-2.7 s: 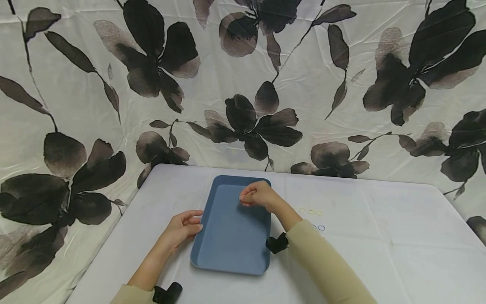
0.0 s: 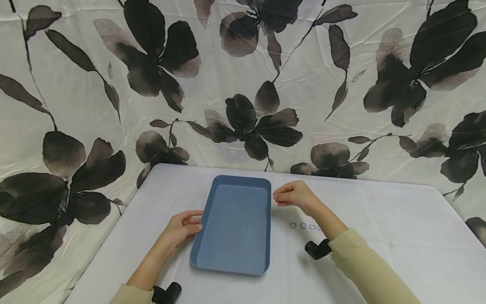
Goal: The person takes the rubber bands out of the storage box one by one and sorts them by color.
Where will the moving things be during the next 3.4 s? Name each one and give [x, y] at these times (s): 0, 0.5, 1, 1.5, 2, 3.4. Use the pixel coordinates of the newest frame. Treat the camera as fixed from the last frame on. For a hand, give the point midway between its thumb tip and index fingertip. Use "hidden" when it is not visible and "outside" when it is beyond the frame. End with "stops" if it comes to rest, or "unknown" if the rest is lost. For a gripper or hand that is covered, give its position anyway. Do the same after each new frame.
blue rubber band: [273, 198] [280, 198] [291, 197] [303, 200] [317, 208] [329, 227]
right hand: [267, 195] [273, 195] [283, 195] [295, 198] [308, 206] [321, 226]

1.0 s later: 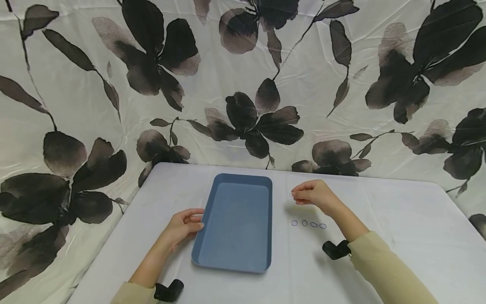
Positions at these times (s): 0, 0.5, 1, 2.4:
blue rubber band: [292, 195] [304, 198] [318, 206] [331, 225]
right hand: [284, 193] [296, 196] [309, 204] [322, 224]

